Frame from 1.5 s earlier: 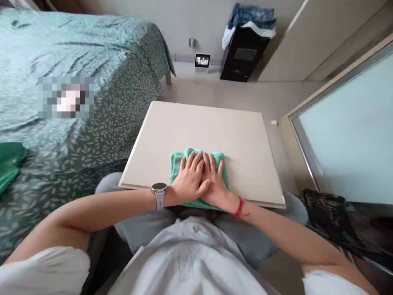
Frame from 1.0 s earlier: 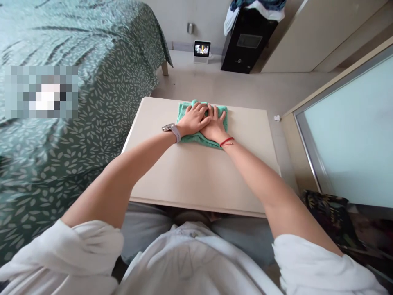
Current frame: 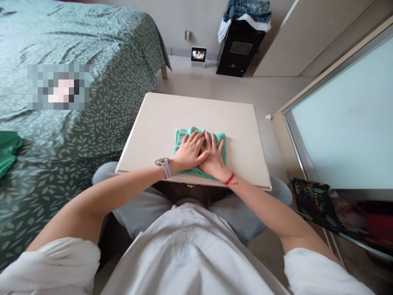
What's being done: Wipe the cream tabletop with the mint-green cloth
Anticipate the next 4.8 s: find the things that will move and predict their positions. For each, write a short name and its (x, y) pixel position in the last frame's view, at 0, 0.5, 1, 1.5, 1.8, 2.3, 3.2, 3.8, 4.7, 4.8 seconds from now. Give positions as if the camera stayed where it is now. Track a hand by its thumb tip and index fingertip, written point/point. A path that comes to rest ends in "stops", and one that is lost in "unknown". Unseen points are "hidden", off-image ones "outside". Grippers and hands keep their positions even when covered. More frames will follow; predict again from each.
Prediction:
folded mint-green cloth: (200, 152) (203, 156) (208, 114) (207, 114) (208, 134) (216, 161) (221, 114) (231, 161) (238, 113) (238, 114)
left hand: (207, 152)/(205, 138) (213, 155)/(208, 138) (214, 107)/(214, 102) (213, 111)/(212, 103) (216, 131)/(213, 120) (226, 162)/(220, 143) (228, 109)/(226, 101) (244, 164)/(234, 145) (248, 106)/(245, 102) (247, 105)/(244, 102)
right hand: (196, 153)/(195, 137) (198, 156)/(196, 139) (205, 111)/(204, 102) (205, 112)/(203, 103) (205, 134)/(203, 120) (212, 162)/(209, 145) (219, 111)/(216, 102) (228, 163)/(226, 143) (238, 109)/(235, 104) (239, 107)/(237, 103)

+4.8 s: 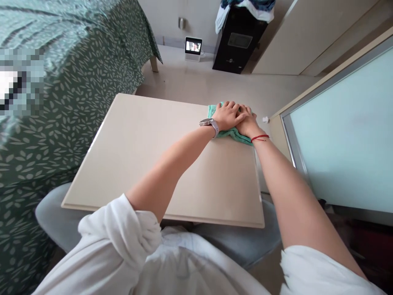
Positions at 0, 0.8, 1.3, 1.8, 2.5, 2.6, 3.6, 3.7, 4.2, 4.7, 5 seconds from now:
folded mint-green cloth: (232, 122) (234, 175) (216, 168) (216, 121) (207, 148) (203, 158) (195, 119) (195, 118) (188, 144) (174, 189) (172, 154)
left hand: (242, 113)/(239, 108) (252, 184)/(252, 168) (224, 173)/(224, 152) (222, 114)/(221, 107) (213, 150)/(213, 135) (210, 161)/(209, 144) (200, 114)/(201, 106) (200, 113)/(201, 105) (194, 144)/(194, 132) (179, 200)/(181, 171) (177, 154)/(179, 139)
right hand: (232, 114)/(231, 109) (236, 173)/(243, 155) (209, 167)/(210, 147) (210, 115)/(210, 106) (202, 149)/(202, 132) (198, 159)/(198, 141) (189, 115)/(191, 103) (189, 113)/(191, 102) (182, 144)/(183, 127) (165, 192)/(166, 167) (164, 154)/(164, 134)

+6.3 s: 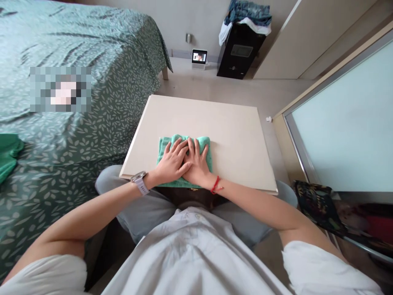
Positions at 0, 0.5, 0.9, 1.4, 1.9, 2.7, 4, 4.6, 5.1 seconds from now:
folded mint-green cloth: (185, 161) (180, 131) (182, 112) (177, 123) (168, 159) (169, 110) (156, 148) (163, 110) (155, 127)
left hand: (191, 162)/(190, 147) (185, 126)/(186, 121) (184, 103)/(186, 101) (182, 120)/(183, 114) (172, 157)/(174, 146) (174, 101)/(175, 100) (162, 141)/(160, 133) (165, 97)/(166, 96) (157, 122)/(157, 115)
right hand: (179, 160)/(178, 144) (175, 128)/(175, 116) (178, 106)/(177, 99) (174, 122)/(173, 111) (161, 158)/(161, 141) (165, 105)/(166, 97) (152, 147)/(148, 132) (158, 103)/(158, 98) (148, 125)/(147, 114)

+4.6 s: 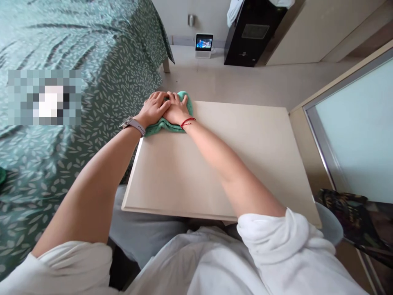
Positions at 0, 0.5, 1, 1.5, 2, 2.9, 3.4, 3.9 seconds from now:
folded mint-green cloth: (168, 114) (160, 138) (157, 186) (179, 125) (181, 115) (204, 181) (205, 121) (205, 117)
left hand: (170, 100)/(171, 96) (162, 134)/(162, 122) (164, 193)/(158, 171) (187, 121)/(187, 110) (188, 110)/(188, 103) (219, 185)/(212, 164) (215, 115)/(213, 109) (214, 113)/(212, 104)
right hand: (162, 107)/(161, 99) (152, 137)/(149, 122) (150, 195)/(144, 173) (173, 123)/(173, 107) (179, 112)/(176, 101) (200, 181)/(197, 158) (201, 118)/(200, 105) (203, 116)/(200, 103)

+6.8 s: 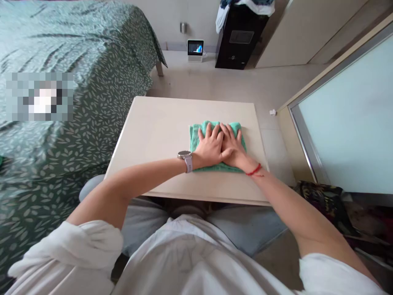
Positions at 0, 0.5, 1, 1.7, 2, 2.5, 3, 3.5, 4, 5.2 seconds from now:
folded mint-green cloth: (218, 147) (219, 113) (221, 145) (231, 150) (233, 121) (238, 120) (249, 170) (228, 162) (221, 115) (197, 164)
left hand: (232, 150)/(223, 133) (228, 109)/(225, 99) (232, 147)/(225, 130) (246, 155)/(236, 136) (247, 119)/(241, 108) (252, 114)/(252, 109) (271, 182)/(269, 164) (241, 170)/(237, 150) (228, 110)/(227, 104) (208, 172)/(202, 153)
right hand: (213, 146)/(210, 127) (214, 109)/(214, 100) (216, 145)/(213, 127) (226, 152)/(221, 131) (230, 121)/(227, 108) (236, 115)/(239, 105) (249, 168)/(256, 147) (223, 161)/(224, 142) (217, 110)/(217, 100) (193, 164)/(189, 145)

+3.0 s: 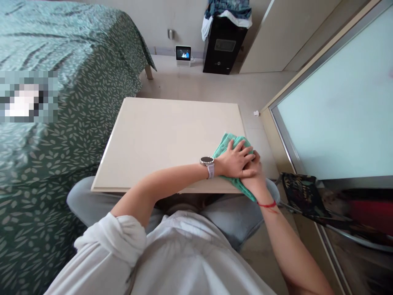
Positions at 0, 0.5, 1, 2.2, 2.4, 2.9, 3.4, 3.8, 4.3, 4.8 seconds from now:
folded mint-green cloth: (236, 164) (218, 158) (209, 115) (188, 161) (187, 137) (186, 114) (183, 131) (171, 173) (168, 130) (169, 112)
left hand: (255, 173)/(253, 157) (229, 164)/(225, 146) (215, 110)/(215, 105) (199, 167)/(193, 150) (195, 138)/(192, 127) (192, 108)/(193, 103) (190, 132)/(190, 122) (183, 188)/(180, 164) (176, 132)/(175, 122) (175, 109)/(175, 103)
right hand: (237, 163)/(242, 143) (213, 157)/(214, 139) (205, 111)/(205, 102) (185, 162)/(181, 143) (181, 136)/(180, 121) (181, 107)/(182, 100) (178, 130)/(180, 115) (169, 184)/(164, 159) (163, 132)/(162, 116) (162, 112)/(164, 98)

